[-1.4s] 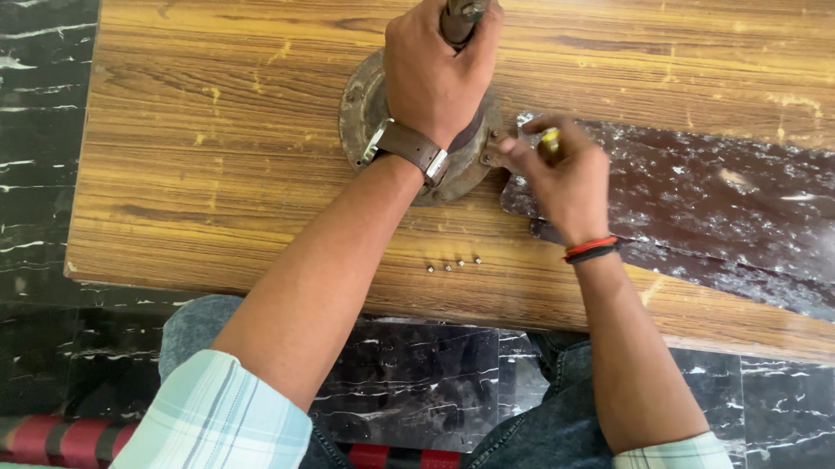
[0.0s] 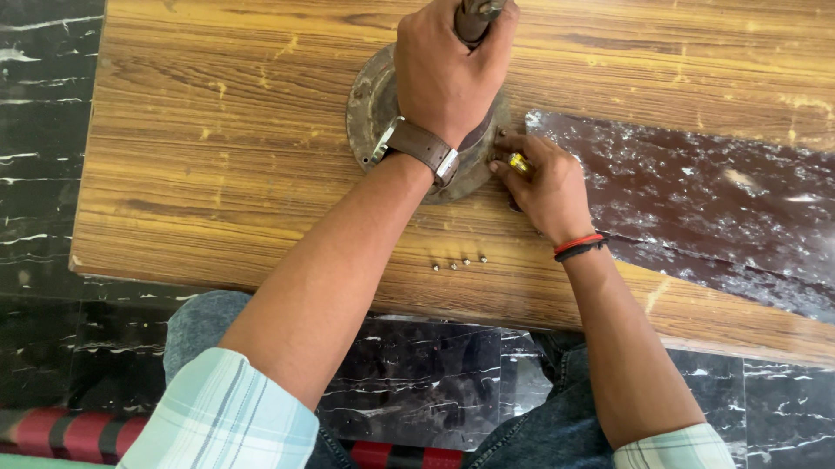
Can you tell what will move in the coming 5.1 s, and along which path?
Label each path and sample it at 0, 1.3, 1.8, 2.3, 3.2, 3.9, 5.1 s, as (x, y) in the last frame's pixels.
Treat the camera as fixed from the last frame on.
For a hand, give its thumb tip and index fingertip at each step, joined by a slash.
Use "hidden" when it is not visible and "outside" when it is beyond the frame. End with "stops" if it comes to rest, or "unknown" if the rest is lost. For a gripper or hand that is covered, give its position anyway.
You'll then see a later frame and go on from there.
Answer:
yellow-handled screwdriver: (519, 163) (562, 191) (496, 280) (497, 287) (493, 261) (474, 268) (483, 264)
small metal screw: hidden hidden hidden hidden (454, 252) (437, 260) (428, 261)
ceiling fan motor with downrod: (428, 120) (427, 127) (452, 97) stops
left hand: (514, 3)/(484, 24) (520, 29)/(487, 34) (453, 302)/(448, 256) (435, 287)/(438, 272) (416, 256)/(423, 250) (443, 265)/(447, 245) (441, 265)/(440, 249)
right hand: (496, 165)/(503, 144) (536, 177)/(526, 180) (469, 281)/(464, 277) (466, 284)/(461, 274) (461, 255)/(458, 240) (453, 264)/(453, 246) (458, 266)/(453, 240)

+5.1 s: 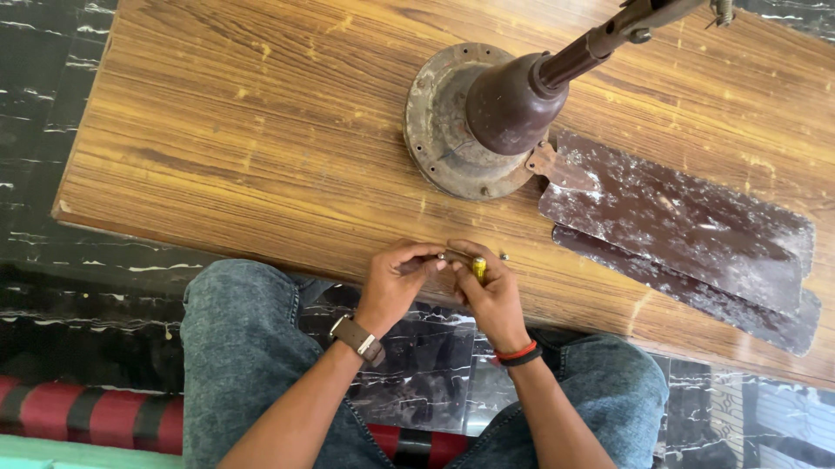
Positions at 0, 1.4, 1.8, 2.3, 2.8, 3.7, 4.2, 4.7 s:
yellow-handled screwdriver: (479, 268) (557, 248) (606, 187) (558, 169) (558, 156) stops
small metal screw: (540, 145) (540, 145) (540, 145) (540, 145) (540, 145) (557, 147) (571, 147) (576, 147)
ceiling fan motor with downrod: (489, 115) (489, 115) (489, 115) (452, 129) (448, 128) (457, 131) stops
left hand: (442, 264)/(443, 250) (437, 269)/(435, 245) (439, 259)/(430, 234) (574, 83)/(536, 30) (567, 37)/(526, 70) (585, 65)/(560, 71) (583, 74)/(548, 89) (584, 81)/(556, 87)
right hand: (456, 268)/(452, 244) (613, 240)/(571, 240) (619, 189)/(619, 178) (556, 173)/(570, 151) (555, 158)/(583, 132) (555, 156)/(604, 117) (551, 155)/(579, 126) (553, 155)/(579, 115)

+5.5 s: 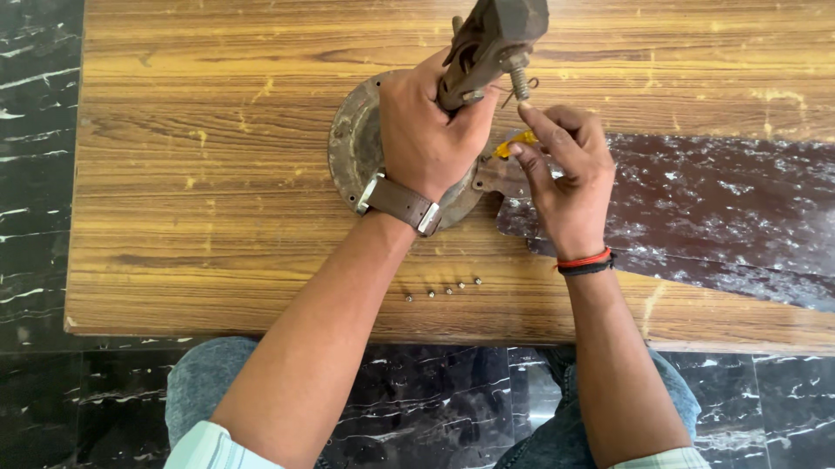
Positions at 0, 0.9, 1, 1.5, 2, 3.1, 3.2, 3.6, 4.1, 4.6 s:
left hand: (492, 78)/(478, 79) (494, 80)/(480, 88) (494, 77)/(478, 89) (493, 77)/(477, 85) (495, 72)/(483, 75) (498, 70)/(475, 87) (498, 72)/(472, 89) (494, 72)/(472, 87) (496, 73)/(472, 97) (500, 74)/(475, 93)
right hand: (514, 149)/(525, 108) (521, 144)/(524, 122) (527, 147)/(533, 113) (530, 142)/(524, 119) (532, 135)/(529, 122) (541, 133)/(537, 122) (543, 135)/(531, 120) stops

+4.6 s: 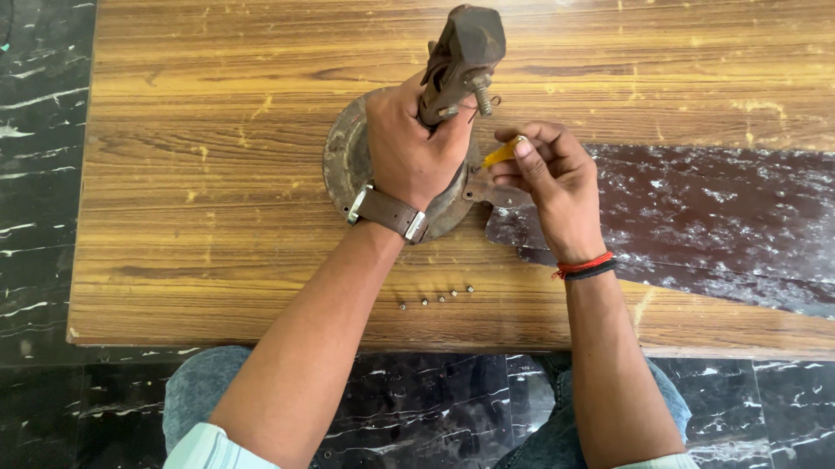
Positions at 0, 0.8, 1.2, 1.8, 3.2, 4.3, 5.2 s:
left hand: (480, 87)/(458, 106) (477, 88)/(457, 106) (475, 87)/(455, 112) (472, 86)/(450, 111) (491, 110)/(472, 122) (489, 112)/(473, 114) (485, 112)/(466, 123)
right hand: (523, 143)/(513, 129) (527, 143)/(527, 126) (530, 139)/(510, 128) (527, 140)/(512, 128) (524, 146)/(515, 128) (529, 142)/(515, 126) (540, 149)/(513, 126)

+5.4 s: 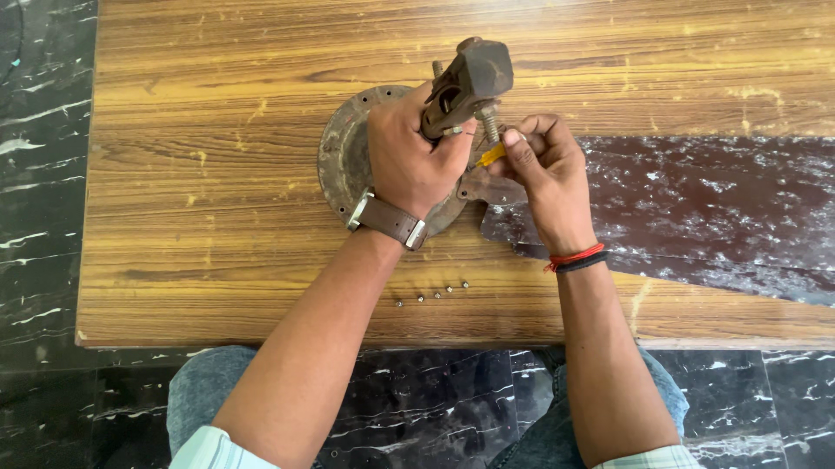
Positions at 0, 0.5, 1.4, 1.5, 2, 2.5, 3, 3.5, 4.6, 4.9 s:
yellow-handled screwdriver: (494, 154) (521, 140) (490, 171) stops
right hand: (512, 136)/(515, 130) (524, 129)/(523, 114) (473, 178)/(489, 166) (475, 176)/(486, 162) (475, 179)/(476, 163) (471, 178)/(485, 166) (470, 176)/(491, 174) (473, 175)/(484, 161) (469, 178)/(488, 171) (473, 176)/(485, 169)

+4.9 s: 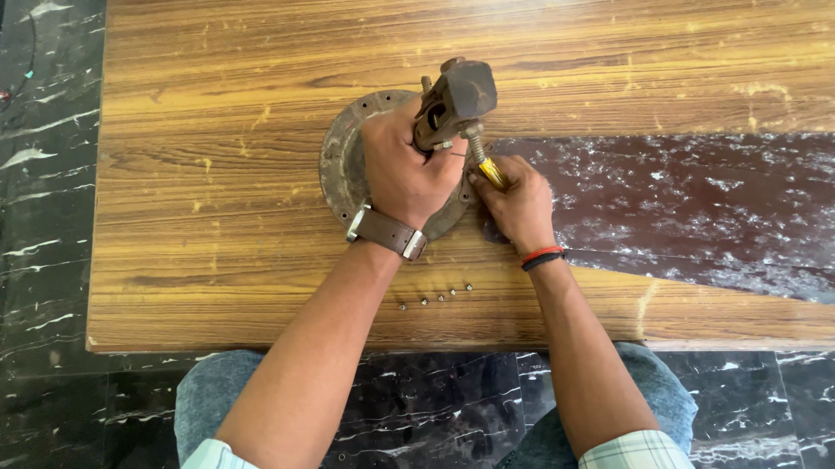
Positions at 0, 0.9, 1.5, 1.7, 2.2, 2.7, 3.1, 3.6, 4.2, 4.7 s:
yellow-handled screwdriver: (492, 172) (493, 174) (491, 175) (490, 175) (494, 172) (494, 173) (492, 173) (493, 174) (532, 162) (558, 235)
ceiling fan motor with downrod: (399, 163) (398, 164) (399, 164) (400, 164) (399, 163) (399, 163) (398, 163) (400, 167) (390, 168) (382, 176)
left hand: (467, 119)/(449, 126) (468, 119)/(445, 134) (467, 119)/(445, 129) (470, 121)/(445, 131) (469, 120)/(447, 130) (471, 118)/(446, 129) (472, 116)/(446, 132) (470, 120)/(448, 133) (468, 111)/(452, 119) (466, 146)/(417, 89)
right hand: (474, 179)/(486, 171) (476, 178)/(487, 175) (476, 176)/(487, 172) (476, 178)/(486, 173) (478, 178)/(491, 169) (479, 179)/(484, 164) (479, 179)/(484, 169) (479, 174)/(493, 176) (509, 161)/(503, 161) (541, 230)/(534, 233)

